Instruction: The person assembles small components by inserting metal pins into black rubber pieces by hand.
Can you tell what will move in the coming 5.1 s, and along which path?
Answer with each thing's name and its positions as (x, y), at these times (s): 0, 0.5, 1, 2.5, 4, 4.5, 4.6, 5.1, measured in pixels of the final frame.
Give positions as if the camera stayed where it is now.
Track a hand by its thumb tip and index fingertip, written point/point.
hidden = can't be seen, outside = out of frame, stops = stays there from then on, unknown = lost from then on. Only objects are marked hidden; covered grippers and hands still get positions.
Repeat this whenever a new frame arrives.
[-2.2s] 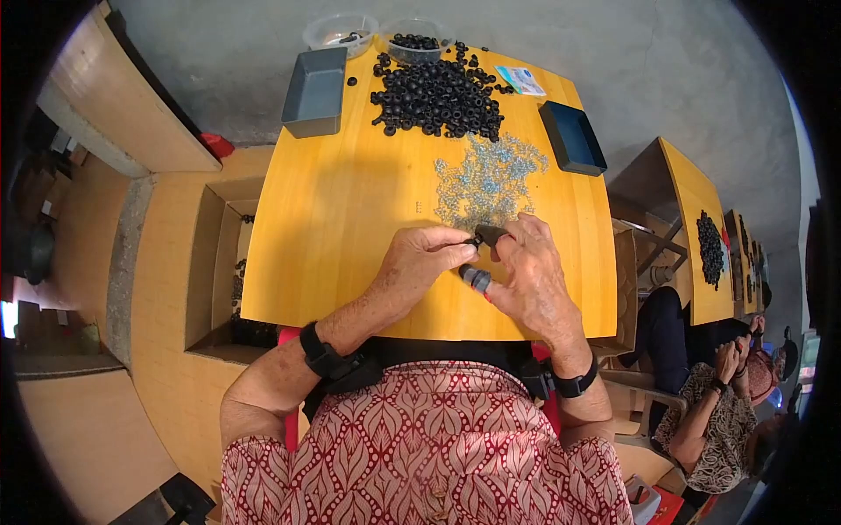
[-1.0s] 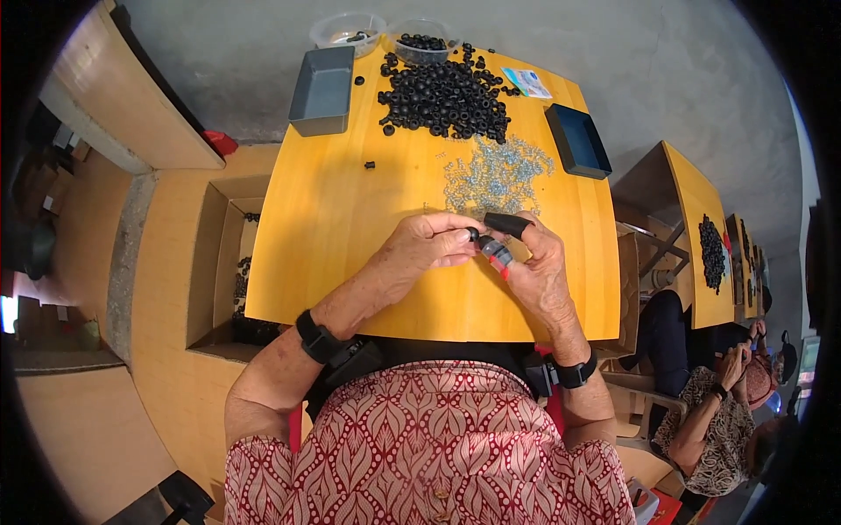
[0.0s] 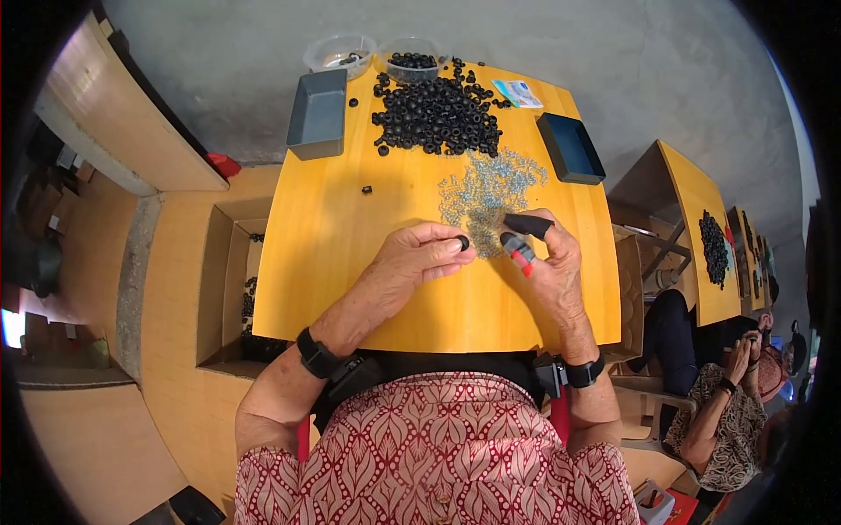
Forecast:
black rubber ring: (463, 243) (473, 251) hidden (477, 267) (481, 264) (479, 258) (478, 260) (429, 249)
small metal spring: hidden hidden (458, 328) hidden (487, 267) hidden hidden hidden
left hand: (454, 241)/(464, 237) (456, 241)/(472, 247) (458, 240)/(464, 231) (468, 262)/(477, 259) (474, 264)/(482, 257) (474, 258)/(482, 252) (470, 258)/(479, 253) (422, 251)/(431, 244)
right hand: (503, 247)/(506, 225) (475, 269)/(480, 247) (479, 279)/(484, 259) (487, 294)/(489, 279) (499, 285)/(499, 262) (498, 286)/(501, 266) (494, 288)/(496, 269) (450, 216)/(444, 196)

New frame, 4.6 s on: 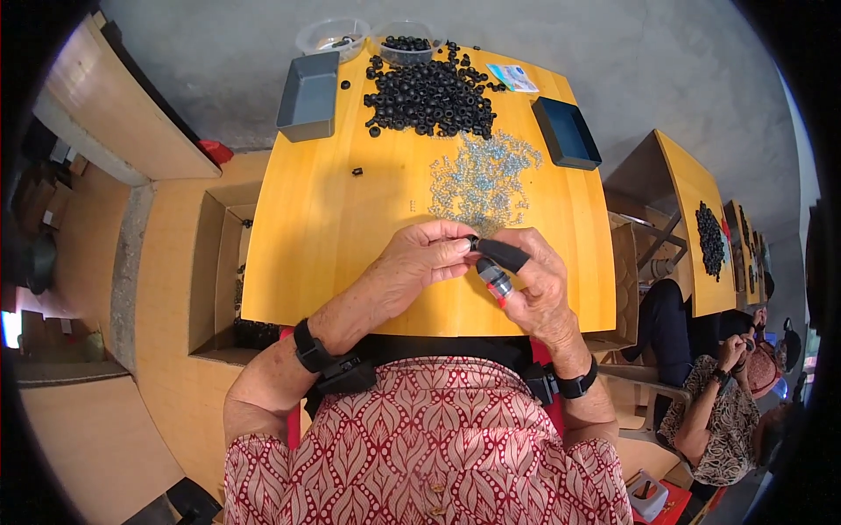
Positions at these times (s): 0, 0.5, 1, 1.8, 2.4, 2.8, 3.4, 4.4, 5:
black rubber ring: (472, 243) (422, 231) (365, 201) (411, 207) (439, 211) (444, 217) (463, 239) (472, 256) (473, 257)
small black plug: (356, 172) (356, 172) hidden hidden hidden hidden (472, 251) (484, 252) (481, 252)
left hand: (464, 241)/(473, 236) (414, 232)/(423, 226) (358, 207)/(364, 195) (438, 219)/(441, 200) (436, 221)/(436, 204) (438, 225)/(440, 212) (455, 246)/(462, 233) (464, 260)/(472, 251) (465, 263)/(474, 253)
right hand: (488, 271)/(490, 252) (443, 198)/(437, 177) (385, 186)/(379, 172) (459, 241)/(442, 198) (459, 246)/(472, 238) (461, 254)/(470, 241) (481, 267)/(492, 255) (510, 265)/(498, 245) (505, 265)/(499, 250)

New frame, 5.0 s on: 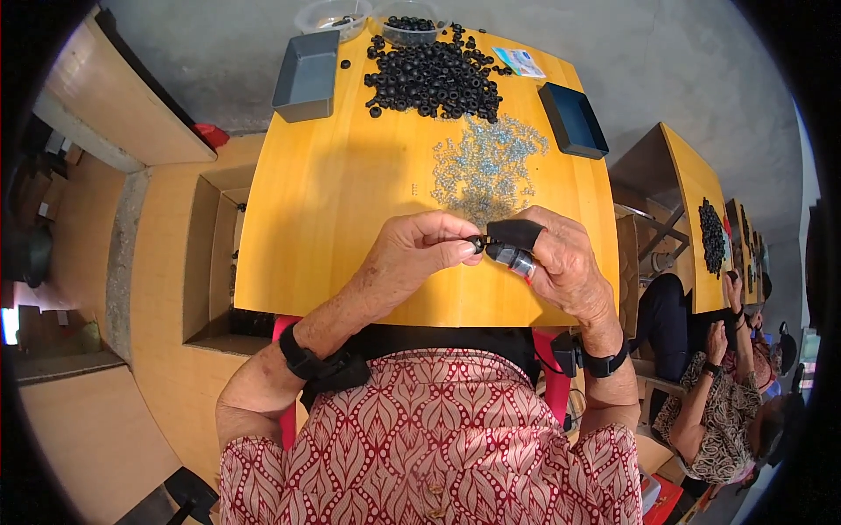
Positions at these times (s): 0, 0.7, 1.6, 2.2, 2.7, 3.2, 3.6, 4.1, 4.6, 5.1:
black rubber ring: (476, 244) (473, 247) (469, 247) (465, 238) (469, 242) (472, 246) (469, 247) (464, 244) (448, 239) hidden
left hand: (467, 251)/(477, 240) (468, 253)/(479, 243) (464, 247)/(471, 241) (459, 236)/(465, 234) (459, 230)/(469, 234) (464, 244)/(472, 245) (466, 238)/(473, 240) (455, 204)/(471, 210) (447, 181)/(492, 205) (432, 215)/(438, 194)
right hand: (510, 254)/(504, 239) (503, 258)/(492, 246) (475, 267)/(477, 230) (467, 259)/(477, 216) (473, 257)/(481, 220) (471, 262)/(478, 231) (469, 257)/(479, 224) (465, 257)/(476, 233) (443, 254)/(460, 238) (449, 242)/(457, 210)

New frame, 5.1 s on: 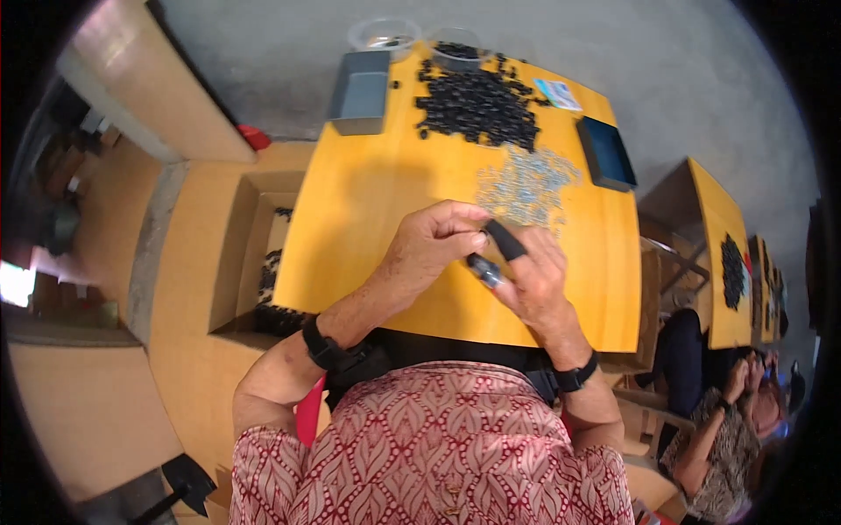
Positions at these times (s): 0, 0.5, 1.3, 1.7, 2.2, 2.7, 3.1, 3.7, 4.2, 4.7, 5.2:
black rubber ring: (423, 134) (423, 134) (423, 134) (423, 134) (423, 134) (423, 134) (433, 159) (448, 202) (454, 230) stops
left hand: (477, 235)/(483, 216) (265, 187)/(251, 177) (425, 140)/(428, 135) (428, 142)/(428, 130) (394, 144)/(392, 137) (421, 124)/(420, 113) (427, 143)/(430, 135) (446, 202)/(451, 193) (448, 229)/(454, 220) stops
right hand: (489, 261)/(500, 233) (506, 260)/(505, 241) (588, 257)/(592, 248) (593, 263)/(596, 257) (589, 262)/(592, 256) (583, 259)/(587, 254) (583, 261)/(585, 250) (575, 250)/(579, 241) (581, 235)/(585, 233) (564, 233)/(571, 218) (553, 239)/(559, 222)

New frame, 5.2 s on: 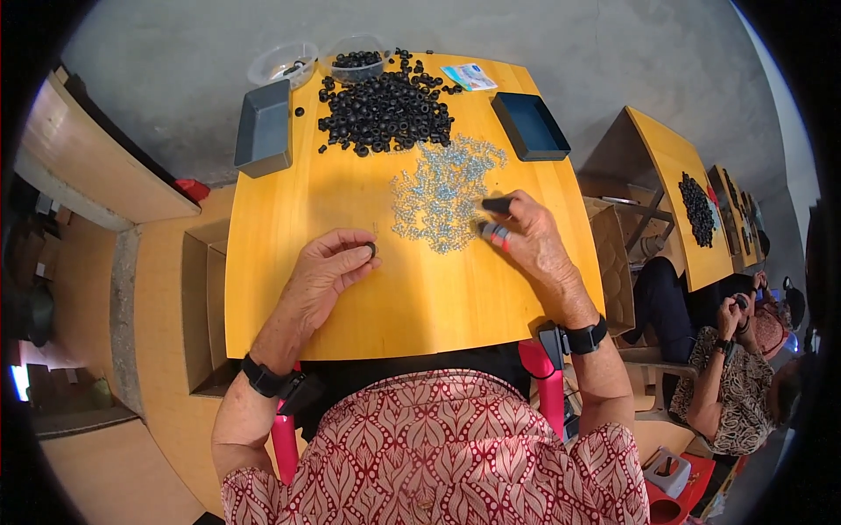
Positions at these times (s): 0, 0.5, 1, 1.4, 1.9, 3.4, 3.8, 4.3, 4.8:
black rubber ring: (369, 249) (370, 249) (371, 249) (368, 250) hidden hidden (429, 264) (428, 255) (424, 253)
right hand: (483, 228)/(486, 208) (488, 231)/(489, 222) (499, 231)/(494, 215) (506, 219)/(510, 210) (480, 263)/(478, 248) (444, 279)/(438, 260) (444, 276)/(439, 252) (445, 267)/(444, 248) (453, 260)/(452, 236)

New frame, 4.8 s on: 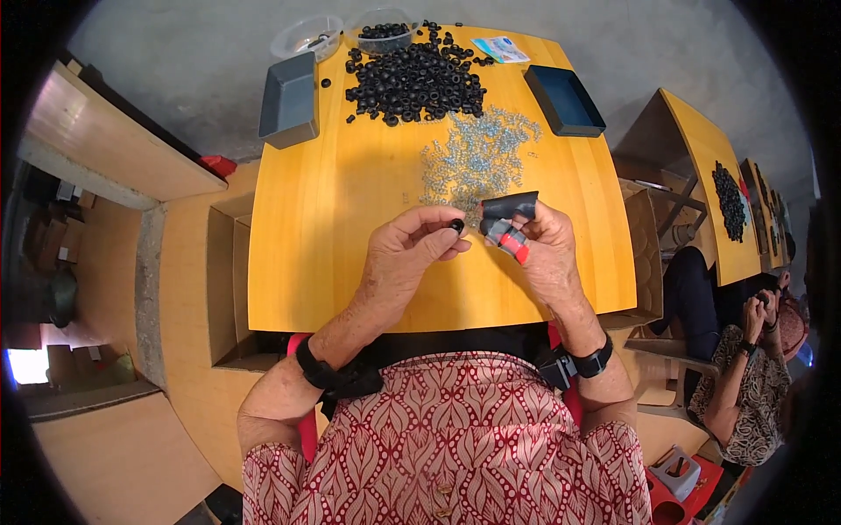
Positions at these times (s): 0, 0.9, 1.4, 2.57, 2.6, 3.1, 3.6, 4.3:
black rubber ring: (456, 227) (463, 240) (466, 247) (463, 238) stops
left hand: (451, 235)/(460, 217) (460, 249)/(461, 229) (463, 253)/(466, 238) (457, 242)/(464, 229) stops
right hand: (486, 234)/(486, 210) (477, 248)/(474, 227) (481, 246)/(480, 227) (476, 242)/(478, 215) (476, 242)/(478, 215) (476, 242)/(473, 225) stops

